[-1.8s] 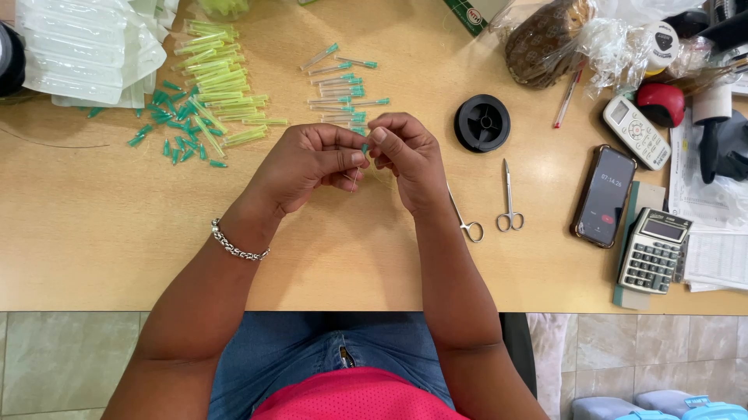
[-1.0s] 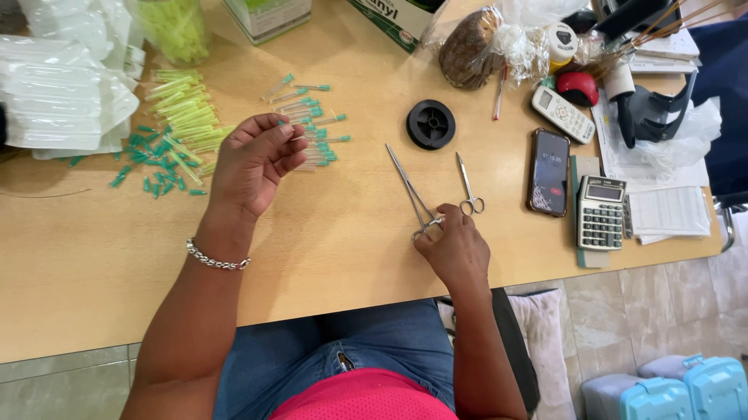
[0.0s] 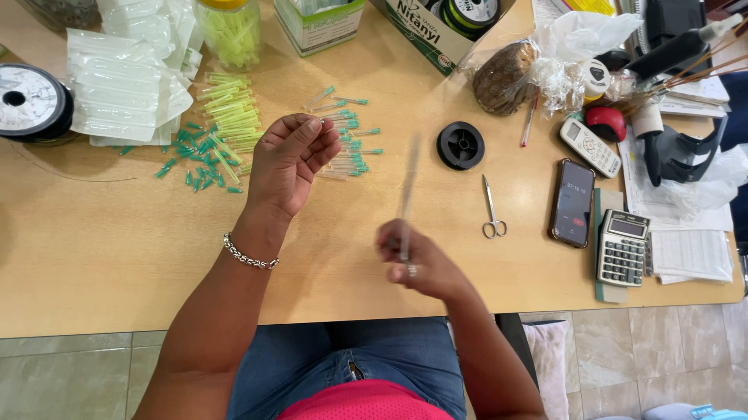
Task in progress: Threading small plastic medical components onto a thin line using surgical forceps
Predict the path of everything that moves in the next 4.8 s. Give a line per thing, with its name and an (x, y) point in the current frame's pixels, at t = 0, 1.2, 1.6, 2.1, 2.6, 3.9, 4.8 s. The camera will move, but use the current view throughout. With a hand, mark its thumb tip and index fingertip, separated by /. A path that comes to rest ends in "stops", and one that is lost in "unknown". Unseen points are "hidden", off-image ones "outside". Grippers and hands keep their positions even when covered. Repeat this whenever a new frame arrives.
steel surgical forceps: (408, 204) (328, 153) (332, 156) (331, 153) (331, 151) (365, 194) (436, 188)
teal needle hub: (321, 120) (313, 117) (315, 117) (313, 116) (312, 116) (309, 110) (341, 131)
thin clear line with needle: (331, 128) (320, 119) (323, 119) (322, 119) (320, 118) (320, 107) (349, 135)
left hand: (317, 122)/(313, 121) (310, 118)/(305, 120) (312, 119)/(313, 118) (311, 117)/(313, 118) (308, 117)/(314, 119) (302, 111)/(308, 112) (335, 133)/(342, 135)
right hand: (385, 273)/(378, 241) (324, 230)/(334, 226) (325, 229)/(337, 223) (328, 227)/(339, 223) (333, 227)/(339, 227) (366, 267)/(378, 239) (440, 233)/(454, 213)

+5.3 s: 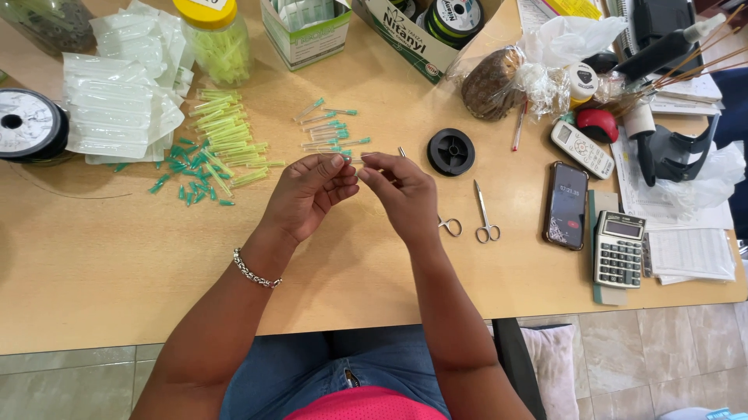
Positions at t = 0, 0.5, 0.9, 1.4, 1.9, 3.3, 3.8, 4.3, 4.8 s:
teal needle hub: (347, 159) (341, 156) (268, 119) hidden hidden hidden hidden hidden hidden
thin clear line with needle: (356, 165) (366, 158) (444, 142) hidden hidden (339, 174) (328, 166) (338, 173) (341, 178)
left hand: (338, 157)/(346, 160) (334, 155)/(342, 160) (260, 122)/(267, 127) (141, 192)/(139, 181) (266, 199)/(247, 175) (341, 178)/(332, 166) (323, 176)/(329, 163) (330, 174)/(332, 170) (336, 181)/(337, 174)
right hand: (356, 171)/(365, 159) (406, 150)/(401, 154) (604, 158)/(604, 162) (550, 147)/(546, 148) (333, 179)/(339, 180) (345, 178)/(345, 179) (350, 185)/(350, 165) (354, 169)/(348, 163) (352, 169)/(345, 163)

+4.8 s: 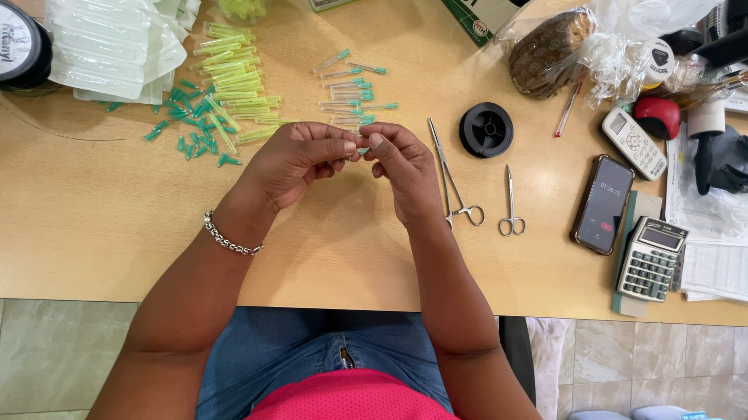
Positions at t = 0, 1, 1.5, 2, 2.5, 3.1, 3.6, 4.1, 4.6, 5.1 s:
steel surgical forceps: (449, 177) (449, 177) (449, 177) (449, 177) (449, 177) (449, 177) (449, 177) (449, 177) (459, 216) (465, 217)
left hand: (355, 149)/(357, 141) (362, 162)/(363, 155) (361, 161)/(361, 155) (360, 163)/(361, 156) (360, 162)/(362, 156) (360, 162)/(363, 156) (356, 156)/(358, 149) (349, 142)/(352, 137) (350, 142)/(356, 136) (349, 136)/(354, 129)
right hand: (375, 138)/(367, 129) (374, 137)/(372, 140) (368, 142)/(369, 147) (373, 138)/(372, 143) (374, 137)/(373, 143) (375, 135)/(373, 138) (382, 132)/(369, 134) (447, 226)/(462, 211) (457, 263)/(482, 238) (466, 263)/(485, 247)

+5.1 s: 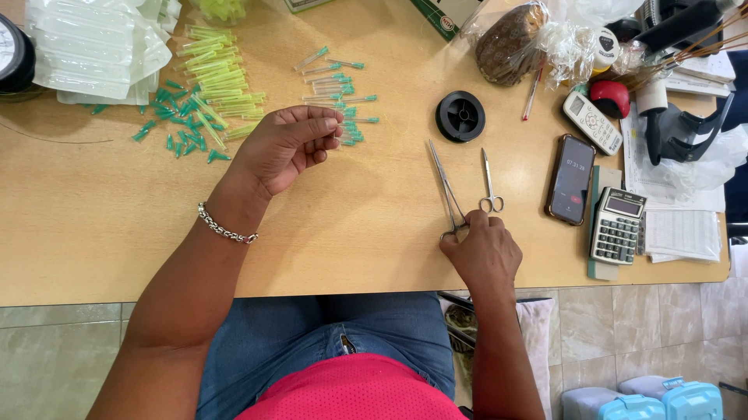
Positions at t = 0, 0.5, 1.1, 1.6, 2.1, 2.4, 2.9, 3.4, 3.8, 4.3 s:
steel surgical forceps: (448, 192) (384, 206) (362, 169) (362, 169) (364, 169) (365, 170) (365, 171) (367, 172) (361, 168) (338, 130)
thin clear line with needle: (341, 123) (333, 96) (351, 114) (354, 115) (357, 113) (357, 114) (360, 115) (371, 113) (353, 126) (311, 93)
left hand: (336, 121)/(339, 116) (333, 117)/(314, 85) (346, 138)/(335, 103) (350, 141)/(341, 105) (351, 143)/(342, 106) (351, 145)/(346, 108) (352, 147)/(345, 110) (354, 147)/(351, 136) (348, 141)/(348, 140) (310, 101)/(312, 100)
right hand: (452, 240)/(469, 224) (403, 275)/(366, 248) (418, 215)/(349, 221) (417, 216)/(346, 224) (418, 217)/(353, 227) (419, 219)/(356, 228) (405, 225)/(360, 231) (374, 225)/(364, 238) (383, 222)/(361, 233) (389, 173)/(336, 195)

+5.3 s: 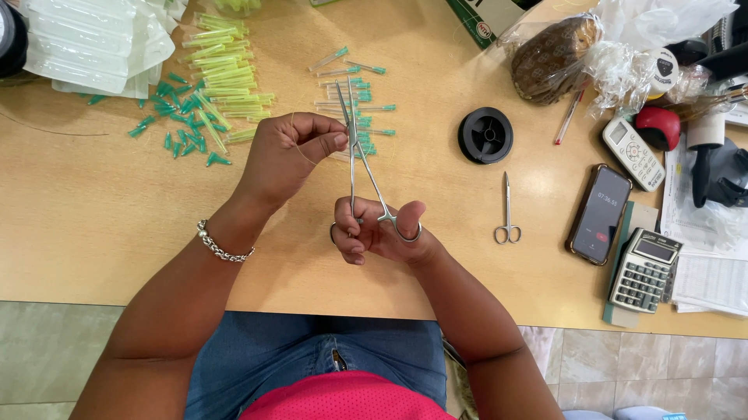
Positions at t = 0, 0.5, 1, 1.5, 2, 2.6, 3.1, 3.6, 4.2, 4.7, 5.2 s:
thin clear line with needle: (297, 140) (291, 134) (286, 136) (281, 130) (293, 105) (284, 106) (267, 71) (266, 71) (267, 70) stops
left hand: (347, 135)/(345, 134) (342, 134)/(341, 130) (342, 137)/(339, 131) (342, 137)/(339, 131) (317, 122)/(318, 115) (321, 139)/(319, 122) (315, 140)/(316, 123) stops
right hand: (431, 207)/(352, 230) (423, 202)/(360, 231) (423, 204)/(362, 232) (407, 208)/(360, 232) (395, 243)/(391, 229) (376, 247)/(390, 233) (368, 239)/(382, 231) stops

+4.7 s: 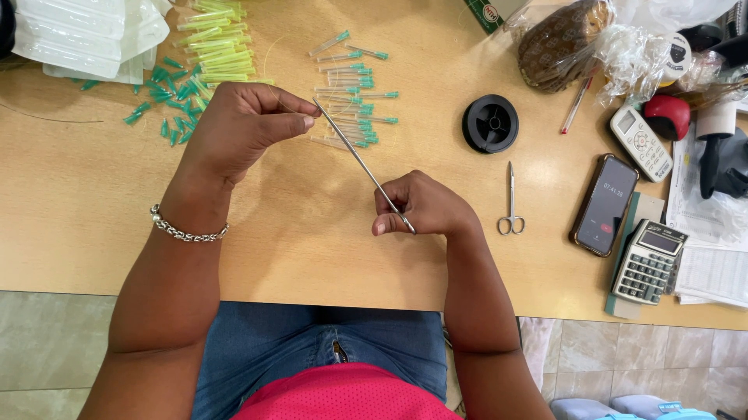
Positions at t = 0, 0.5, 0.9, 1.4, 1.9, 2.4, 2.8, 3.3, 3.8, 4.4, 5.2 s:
steel surgical forceps: (362, 165) (362, 165) (362, 166) (380, 219) (463, 213) (491, 256) stops
thin clear line with needle: (270, 49) (270, 49) (272, 52) (295, 83) (311, 89) (358, 142) (361, 146) (359, 153) (343, 141) (346, 142) (372, 141)
left hand: (314, 128)/(315, 108) (314, 124)/(314, 107) (313, 127)/(314, 111) (290, 88)/(288, 77) (306, 87)/(305, 90) (351, 150)/(351, 141) (356, 160)/(356, 150) (357, 167)/(358, 158) (335, 126)/(340, 111) (335, 126)/(342, 105) (349, 171)/(361, 153)
right hand: (371, 233)/(385, 223) (370, 231)/(385, 222) (368, 232)/(386, 224) (384, 274)/(407, 239) (459, 251)/(492, 219) (385, 148)/(377, 137) (371, 133)/(369, 140) (367, 142)/(364, 147) (341, 159)/(343, 157) (348, 161)/(345, 161) (382, 138)/(378, 135)

